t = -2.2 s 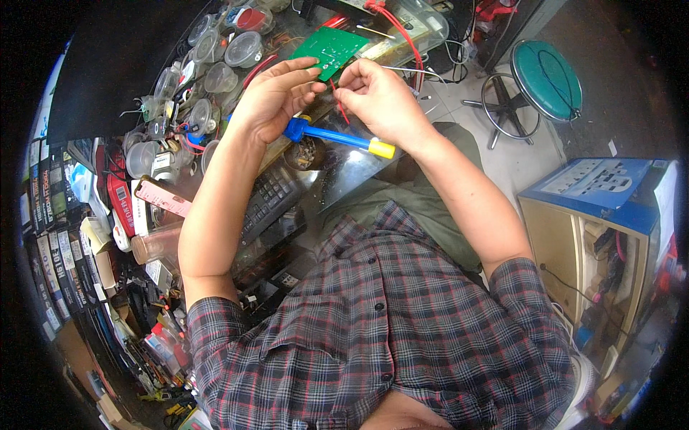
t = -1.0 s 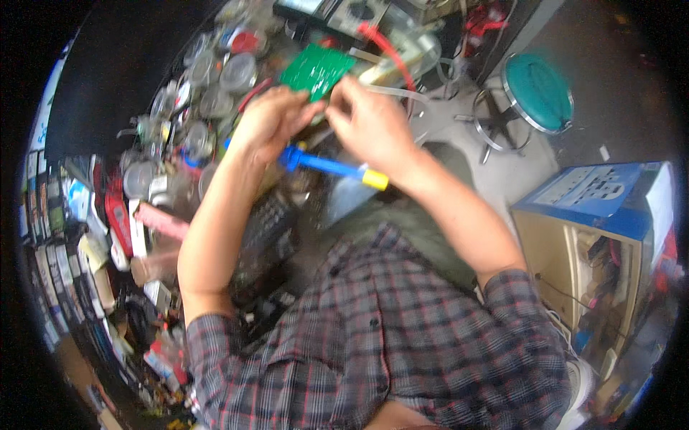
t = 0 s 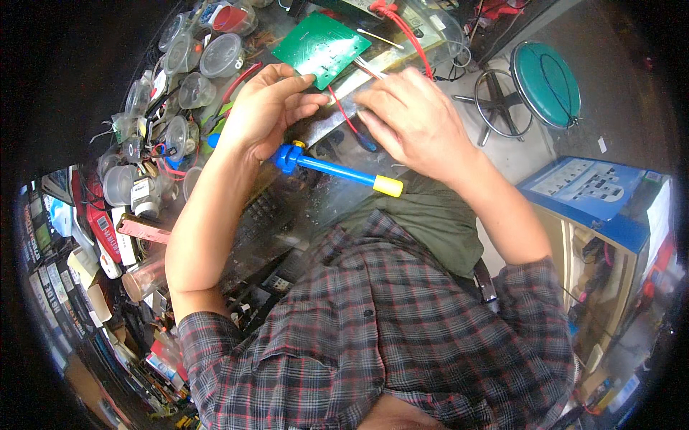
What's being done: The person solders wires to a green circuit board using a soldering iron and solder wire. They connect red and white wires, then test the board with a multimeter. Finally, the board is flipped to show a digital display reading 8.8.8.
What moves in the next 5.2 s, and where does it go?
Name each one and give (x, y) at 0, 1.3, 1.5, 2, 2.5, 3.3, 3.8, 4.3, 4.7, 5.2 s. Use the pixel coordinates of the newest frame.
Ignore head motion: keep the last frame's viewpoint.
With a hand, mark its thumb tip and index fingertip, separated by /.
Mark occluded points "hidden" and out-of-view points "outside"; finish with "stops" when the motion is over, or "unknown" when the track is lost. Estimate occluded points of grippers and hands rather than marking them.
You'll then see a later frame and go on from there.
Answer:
green circuit board: (321, 48) (311, 48) (304, 37) stops
left hand: (304, 75)/(298, 75) (280, 102)/(264, 96) (276, 99)/(265, 98) (254, 105)/(246, 103) (225, 123)/(221, 112) (278, 195)/(267, 186) (286, 196)/(272, 188) (291, 196)/(276, 189) (294, 198)/(282, 189) (278, 189)/(264, 180)
right hand: (370, 117)/(362, 100) (344, 98)/(338, 68) (351, 95)/(347, 60) (465, 8)/outside (440, 16)/(432, 5) (269, 78)/(272, 73) (268, 79)/(271, 74) (274, 63)/(277, 60) (276, 70)/(279, 63) (263, 73)/(263, 66)

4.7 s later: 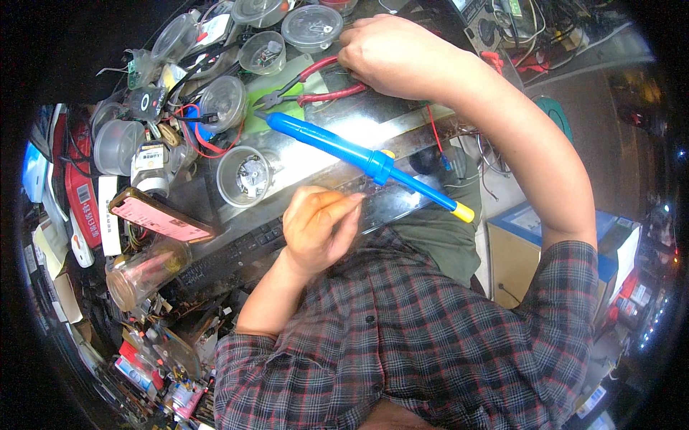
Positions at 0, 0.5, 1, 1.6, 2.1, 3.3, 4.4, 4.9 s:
left hand: (354, 206)/(357, 196) (349, 195)/(348, 183) (338, 145)/(349, 145) (385, 115)/(391, 102) (388, 103)/(385, 93) (392, 104)/(390, 98) stops
right hand: (360, 66)/(365, 61) (363, 66)/(362, 58) (395, 145)/(404, 128) outside unknown

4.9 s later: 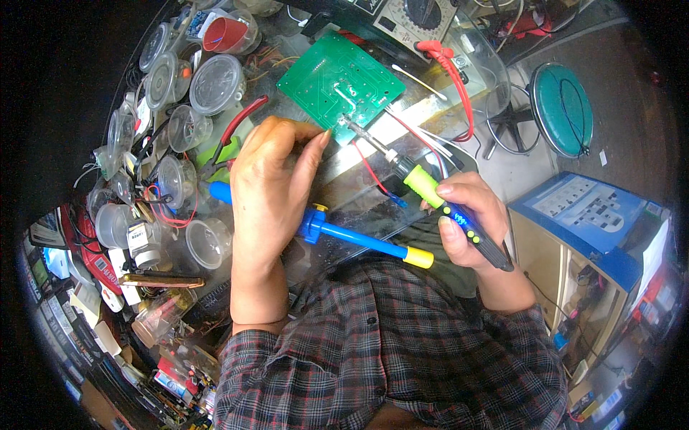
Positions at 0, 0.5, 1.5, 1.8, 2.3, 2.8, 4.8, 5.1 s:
green and black soldering iron: (430, 190) (431, 194) (425, 197) (426, 196) (430, 198) (428, 198) (428, 194) (461, 174)
right hand: (432, 219)/(439, 187) (433, 224)/(440, 191) (426, 226)/(433, 194) (428, 226)/(435, 194) (431, 228)/(441, 196) (428, 228)/(436, 197) (429, 224)/(437, 193) (474, 206)/(476, 166)

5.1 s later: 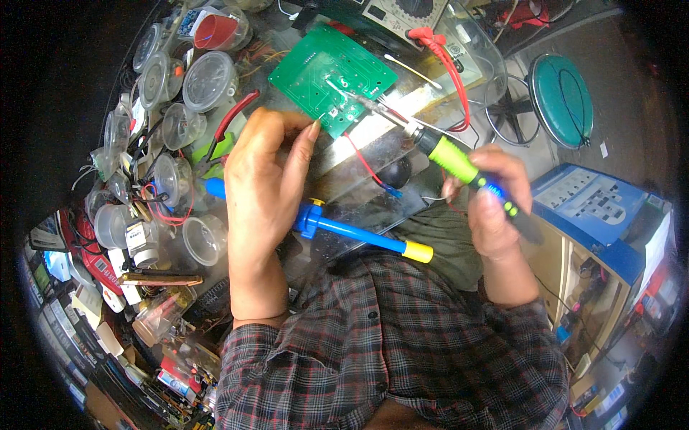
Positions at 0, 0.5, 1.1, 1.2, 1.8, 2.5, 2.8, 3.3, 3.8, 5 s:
green and black soldering iron: (458, 163) (460, 141) (442, 154) (442, 153) (446, 153) (439, 159) stops
left hand: (312, 132)/(303, 130) (318, 132)/(305, 133) (331, 140)/(306, 136) (335, 146)/(306, 138) (335, 143)/(298, 98) stops
right hand: (472, 197)/(473, 155) (476, 157)/(468, 125) (450, 177)/(450, 145) (450, 177)/(451, 145) (457, 177)/(456, 144) (447, 185)/(451, 151) (448, 183)/(452, 150) (443, 188)/(450, 154) (447, 185)/(452, 151) (444, 191)/(451, 157)

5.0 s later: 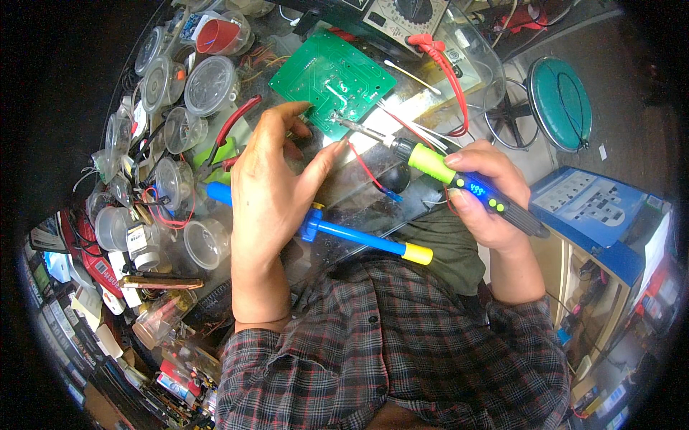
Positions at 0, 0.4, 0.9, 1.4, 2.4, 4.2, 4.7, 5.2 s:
green and black soldering iron: (437, 167) (444, 166) (437, 168) (444, 166) (599, 166) hidden hidden hidden
left hand: (331, 147)/(301, 107) (333, 148)/(302, 108) (333, 148)/(301, 107) (331, 148)/(300, 109) (312, 133)/(284, 115) (271, 283)/(264, 273) (261, 263)/(261, 263) (240, 212)/(246, 212)
right hand: (443, 196)/(450, 162) (448, 195)/(456, 159) (445, 198)/(449, 161) (448, 197)/(457, 161) (572, 179)/(590, 160) unknown

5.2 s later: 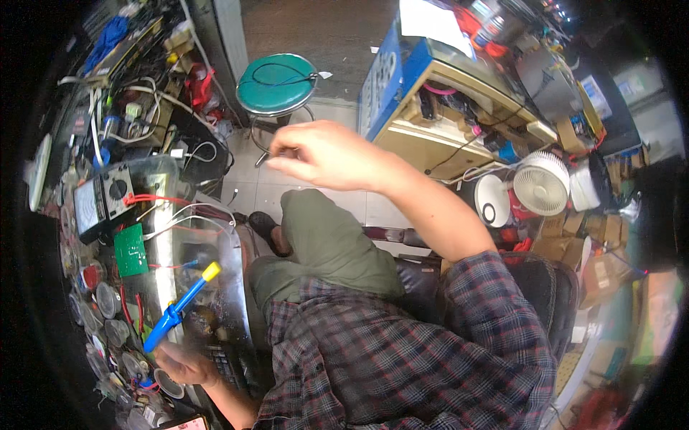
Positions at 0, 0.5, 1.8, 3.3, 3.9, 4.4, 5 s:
thin blue wire: hidden hidden (271, 86) (253, 227) (255, 286) (285, 273) (294, 277)
left hand: (162, 346)/(169, 346) (304, 305)/(292, 292) (262, 344)/(258, 357) (239, 282)/(237, 275) (252, 293)/(249, 294) (150, 264)/(100, 250) (126, 271)/(108, 257)
right hand: (274, 166)/(281, 153) (444, 94)/(444, 93) (290, 85)/(289, 83) (263, 245)/(266, 253) (264, 290)/(262, 293) (252, 267)/(247, 267) (255, 271)/(250, 269)

